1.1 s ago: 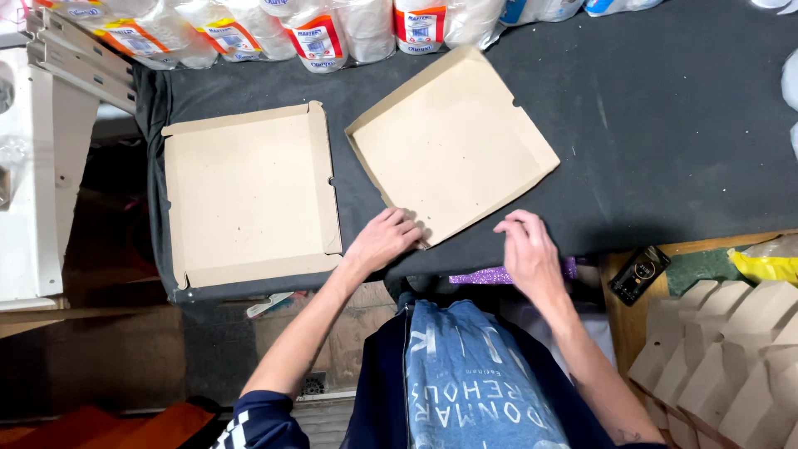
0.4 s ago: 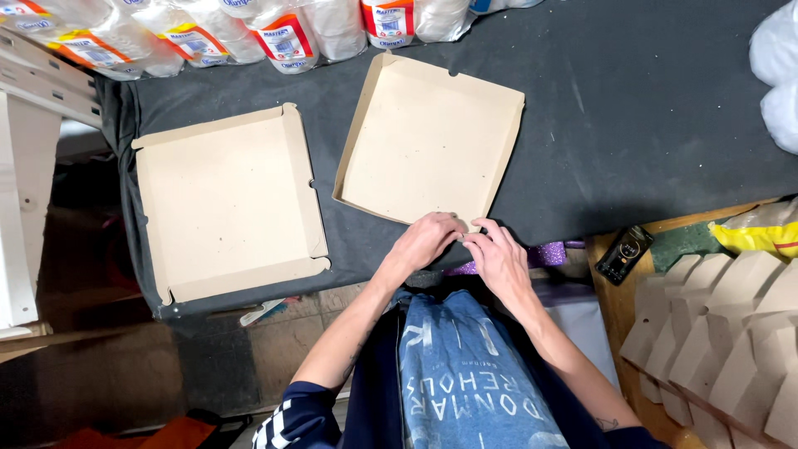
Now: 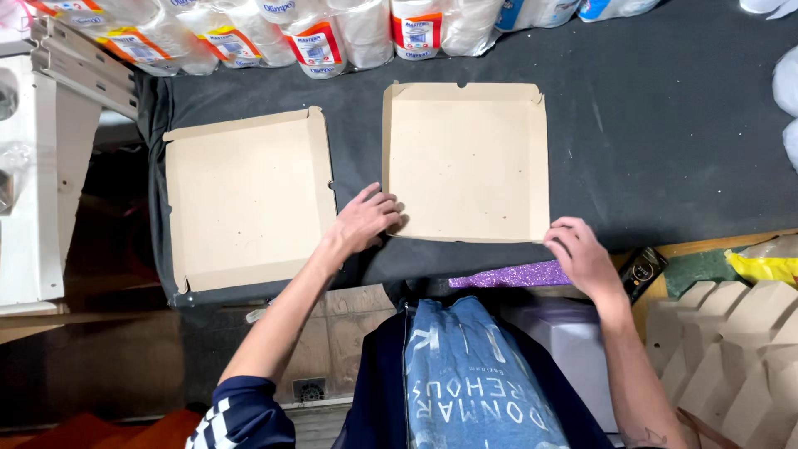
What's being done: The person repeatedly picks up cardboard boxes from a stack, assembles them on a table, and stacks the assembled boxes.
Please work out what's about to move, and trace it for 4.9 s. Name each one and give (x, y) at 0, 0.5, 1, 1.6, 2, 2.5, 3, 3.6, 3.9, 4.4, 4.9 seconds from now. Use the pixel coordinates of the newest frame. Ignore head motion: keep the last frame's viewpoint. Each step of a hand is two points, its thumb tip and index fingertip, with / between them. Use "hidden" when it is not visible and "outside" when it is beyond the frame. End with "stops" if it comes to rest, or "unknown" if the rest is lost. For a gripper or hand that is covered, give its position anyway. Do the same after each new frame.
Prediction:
square brown cardboard box tray: (465, 162) (446, 150) (448, 153) (449, 176) (422, 222) (281, 130) (230, 204) (234, 199) (241, 201) stops
left hand: (380, 244)/(394, 223) (457, 247)/(447, 244) (467, 248)/(460, 248) (391, 237)/(409, 229) (340, 275)/(347, 267) (242, 257)/(229, 248) (176, 275)/(164, 281) (176, 253)/(156, 236) (173, 217)/(160, 216) (186, 215)/(167, 218) (238, 206)/(214, 189)
right hand: (547, 241)/(548, 239) (466, 266)/(471, 256) (470, 257)/(473, 256) (534, 218)/(576, 180) (540, 199)/(503, 210) (382, 174)/(385, 166) (290, 207)/(313, 173) (300, 203)/(323, 179) (303, 209)/(327, 197) (310, 209)/(331, 196) (307, 205)/(295, 182)

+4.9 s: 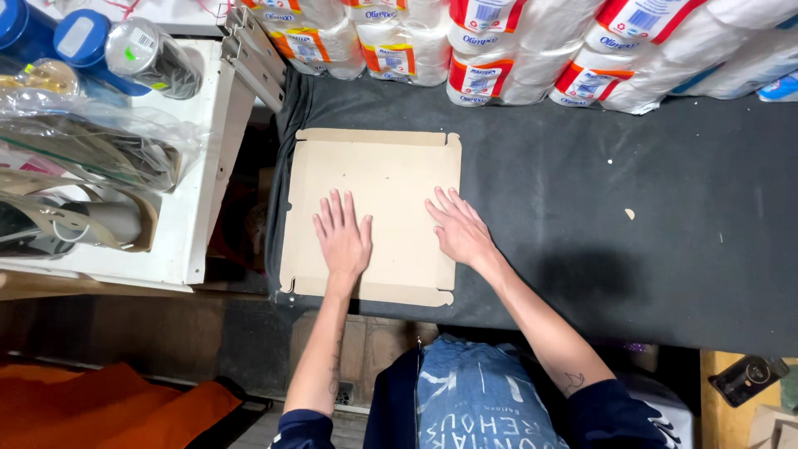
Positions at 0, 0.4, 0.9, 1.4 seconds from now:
left hand: (370, 217)/(349, 195) (452, 264)/(434, 229) (714, 371)/(720, 342) outside
right hand: (438, 230)/(428, 204) (474, 242)/(468, 208) outside outside

